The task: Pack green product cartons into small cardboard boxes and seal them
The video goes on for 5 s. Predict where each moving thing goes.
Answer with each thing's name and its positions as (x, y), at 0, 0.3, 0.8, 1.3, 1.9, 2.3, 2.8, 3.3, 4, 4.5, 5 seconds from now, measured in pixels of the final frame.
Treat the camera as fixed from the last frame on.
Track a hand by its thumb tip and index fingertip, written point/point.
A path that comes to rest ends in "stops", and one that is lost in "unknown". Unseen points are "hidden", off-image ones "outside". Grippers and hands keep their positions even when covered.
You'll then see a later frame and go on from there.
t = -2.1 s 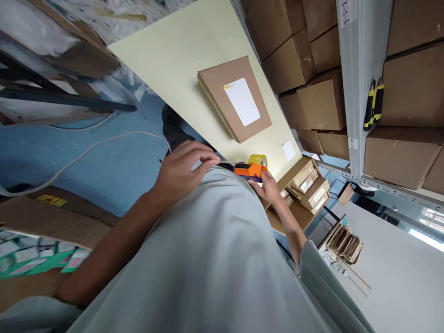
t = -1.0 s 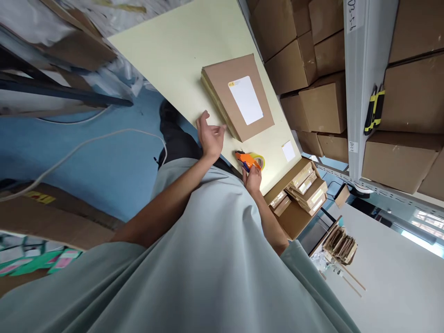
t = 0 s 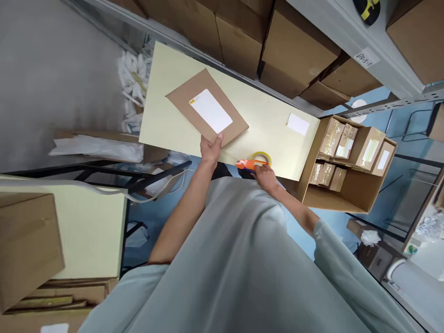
small cardboard box with white label: (207, 108) (211, 109) (209, 114) (210, 109) (211, 107) (208, 109) (213, 120) (210, 121) (202, 118) (197, 120) (184, 121)
orange and blue tape dispenser: (273, 152) (281, 149) (247, 139) (220, 146) (273, 159) (260, 138) (247, 163) (268, 133) (262, 133) (259, 122) outside
left hand: (221, 131)/(211, 125) (221, 134)/(211, 127) (200, 135)/(193, 109) (239, 106)/(215, 81) (237, 114)/(221, 86) (233, 127)/(228, 100) (240, 157)/(238, 137) (237, 154)/(239, 137) (230, 143)/(239, 130) (225, 142)/(240, 131) (253, 20)/outside

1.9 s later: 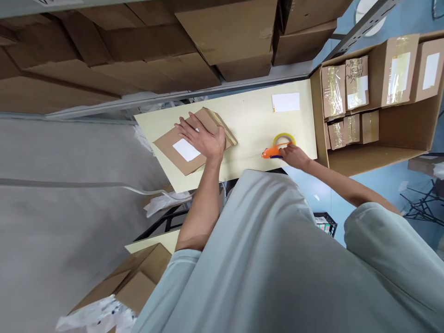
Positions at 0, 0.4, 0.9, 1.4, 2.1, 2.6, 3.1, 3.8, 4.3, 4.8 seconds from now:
small cardboard box with white label: (194, 142) (192, 144) (201, 152) (201, 153) (193, 156) (191, 160) (173, 180) (171, 174) (197, 154) (197, 153)
orange and blue tape dispenser: (278, 148) (255, 135) (256, 165) (260, 127) (251, 134) (240, 129) outside outside stops
left hand: (220, 129)/(191, 113) (225, 142)/(205, 121) (245, 166)/(234, 149) (242, 163)/(235, 149) (230, 159)/(231, 143) (226, 160)/(233, 143) (135, 60)/outside (206, 145)/(196, 125) (232, 163)/(220, 149) (232, 162)/(220, 149)
right hand: (278, 156)/(278, 153) (259, 144)/(256, 137) (263, 167)/(258, 164) (264, 138)/(264, 130) (250, 145)/(250, 142) (230, 136)/(237, 136) outside (162, 28)/outside (241, 165)/(240, 154) (221, 152)/(223, 143)

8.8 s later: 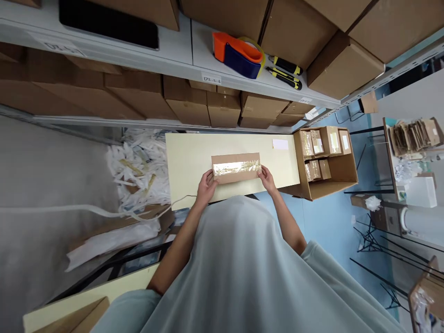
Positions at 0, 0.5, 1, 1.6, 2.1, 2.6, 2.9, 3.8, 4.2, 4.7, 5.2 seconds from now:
small cardboard box with white label: (236, 167) (246, 168) (242, 163) stops
white label with yellow corner: (280, 144) (280, 144) (280, 144) (280, 144) (278, 143) (288, 145) (288, 146) (295, 144) (306, 139) (273, 169) (255, 165)
left hand: (220, 178)/(214, 169) (231, 176)/(223, 165) (234, 156)/(226, 150) (273, 151)/(272, 147) (276, 151)/(272, 145) (281, 152)/(281, 145) (279, 151)/(279, 146) (280, 151)/(281, 145) (299, 138)/(294, 142) (273, 166)/(268, 171) (248, 174)/(247, 172)
right hand: (258, 171)/(258, 166) (261, 169)/(266, 158) (269, 152)/(266, 150) (271, 150)/(266, 150) (276, 143)/(275, 145) (296, 142)/(291, 146) (297, 142)/(289, 147) (302, 143)/(294, 146) (307, 149)/(302, 144) (273, 167)/(271, 162) (255, 162)/(267, 170)

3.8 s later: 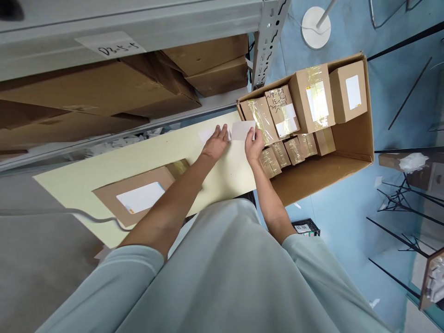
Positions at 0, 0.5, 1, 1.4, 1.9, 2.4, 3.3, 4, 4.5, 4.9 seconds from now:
white label with yellow corner: (242, 130) (239, 130) (158, 227) (28, 297) outside outside outside (35, 285) (98, 255) (113, 252)
left hand: (227, 143)/(231, 130) (222, 133)/(229, 133) (138, 237)/(156, 228) outside/(44, 296) outside outside outside outside/(44, 292) (96, 272)/(107, 261) (91, 265)/(99, 251)
right hand: (253, 125)/(248, 130) (244, 152)/(239, 141) (166, 216)/(162, 208) outside/(78, 288) outside outside outside (58, 310)/(79, 291) (87, 266)/(105, 242) (115, 248)/(136, 237)

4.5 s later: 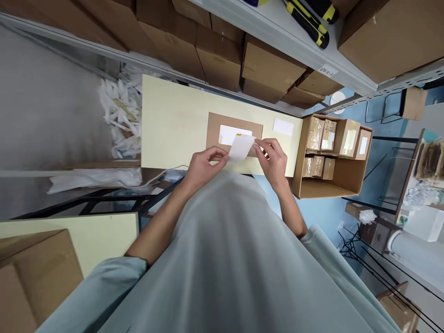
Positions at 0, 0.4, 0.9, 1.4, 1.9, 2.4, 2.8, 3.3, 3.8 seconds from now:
white label with yellow corner: (241, 147) (243, 152) (247, 143) (232, 154) (235, 136) stops
left hand: (229, 157)/(226, 157) (228, 152)/(228, 148) (228, 147)/(225, 145) (216, 149)/(213, 150) (221, 134)/(215, 135) (221, 137)/(218, 136) (222, 136)/(218, 135) (226, 139)/(218, 135) (238, 143)/(239, 130)
right hand: (254, 146)/(251, 142) (258, 147)/(257, 151) (251, 161)/(249, 165) (246, 155)/(248, 159) (249, 137)/(251, 141) (250, 138)/(250, 140) (250, 139)/(249, 141) (250, 139)/(251, 142) (236, 142)/(235, 129)

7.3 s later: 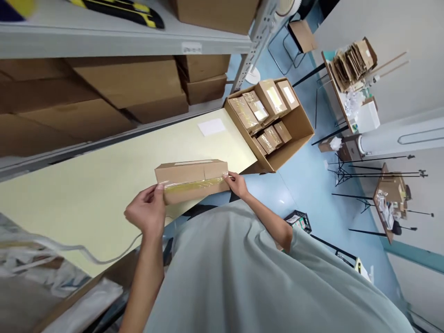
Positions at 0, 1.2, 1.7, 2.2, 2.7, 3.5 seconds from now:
small cardboard box with white label: (193, 180) (277, 140) (266, 139) (270, 138) hidden hidden
left hand: (160, 186)/(159, 186) (263, 135)/(264, 131) (255, 135)/(257, 129) (238, 168)/(232, 159) (174, 315)/(147, 324) outside
right hand: (220, 174)/(220, 176) (283, 150)/(280, 151) (272, 147)/(270, 148) (256, 144)/(252, 145) (174, 294)/(167, 280) outside

